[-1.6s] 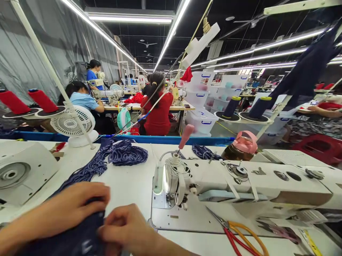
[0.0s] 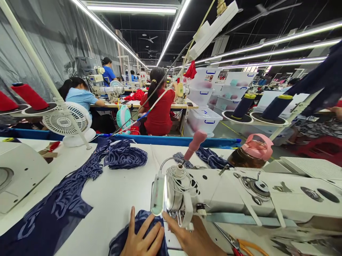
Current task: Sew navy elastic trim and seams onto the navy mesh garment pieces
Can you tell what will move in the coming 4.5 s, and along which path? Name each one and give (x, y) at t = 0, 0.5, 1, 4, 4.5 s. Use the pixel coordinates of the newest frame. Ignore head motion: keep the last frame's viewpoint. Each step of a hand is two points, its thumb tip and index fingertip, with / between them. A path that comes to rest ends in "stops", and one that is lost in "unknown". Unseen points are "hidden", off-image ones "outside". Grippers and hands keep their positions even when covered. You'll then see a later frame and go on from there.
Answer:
navy patterned mesh bra piece with straps: (140, 233) (145, 232) (145, 228) (138, 225) (140, 225)
left hand: outside/(163, 231) (172, 244)/(170, 222) (173, 237)/(171, 218) (149, 220)/(158, 218) (158, 226)/(166, 230)

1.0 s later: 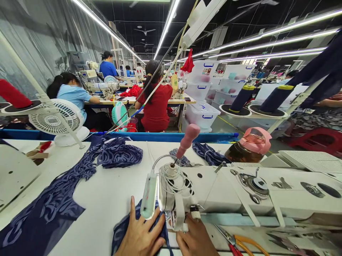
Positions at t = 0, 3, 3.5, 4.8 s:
navy patterned mesh bra piece with straps: (139, 229) (131, 226) (133, 225) (136, 223)
left hand: (168, 237)/(166, 216) (142, 220)/(151, 218) (152, 226)/(161, 229) (154, 225)/(165, 222)
right hand: (183, 227)/(178, 238) (185, 243)/(167, 239) (168, 246)/(167, 240) (178, 246)/(166, 239)

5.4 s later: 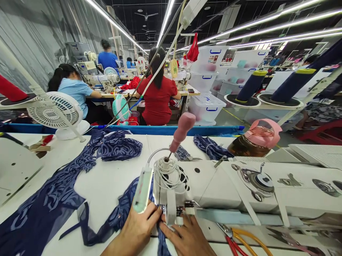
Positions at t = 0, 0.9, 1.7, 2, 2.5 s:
navy patterned mesh bra piece with straps: (134, 212) (134, 210) (139, 211) (139, 209) (140, 208)
left hand: (150, 214)/(161, 209) (151, 221)/(160, 220) (147, 223)/(158, 221) (149, 223)/(160, 222) (143, 219)/(154, 214)
right hand: (172, 229)/(161, 225) (168, 231)/(163, 235) (168, 239)/(161, 237) (170, 243)/(162, 238) (173, 241)/(163, 234)

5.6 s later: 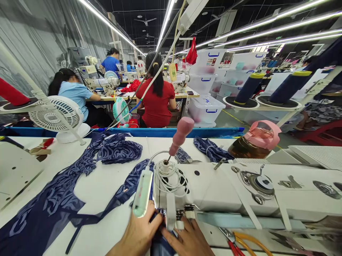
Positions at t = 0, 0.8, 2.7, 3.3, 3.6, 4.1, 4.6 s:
navy patterned mesh bra piece with straps: (140, 199) (138, 197) (132, 193) (130, 194) (129, 195) stops
left hand: (155, 217)/(160, 218) (158, 220)/(164, 215) (150, 217)/(163, 213) (151, 220)/(161, 217) (153, 221)/(164, 217) (151, 229)/(162, 224) (145, 212)/(156, 208)
right hand: (169, 235)/(162, 226) (172, 235)/(162, 228) (176, 229)/(162, 220) (178, 236)/(162, 221) (176, 236)/(163, 223) (177, 229)/(163, 217) (180, 226)/(180, 241)

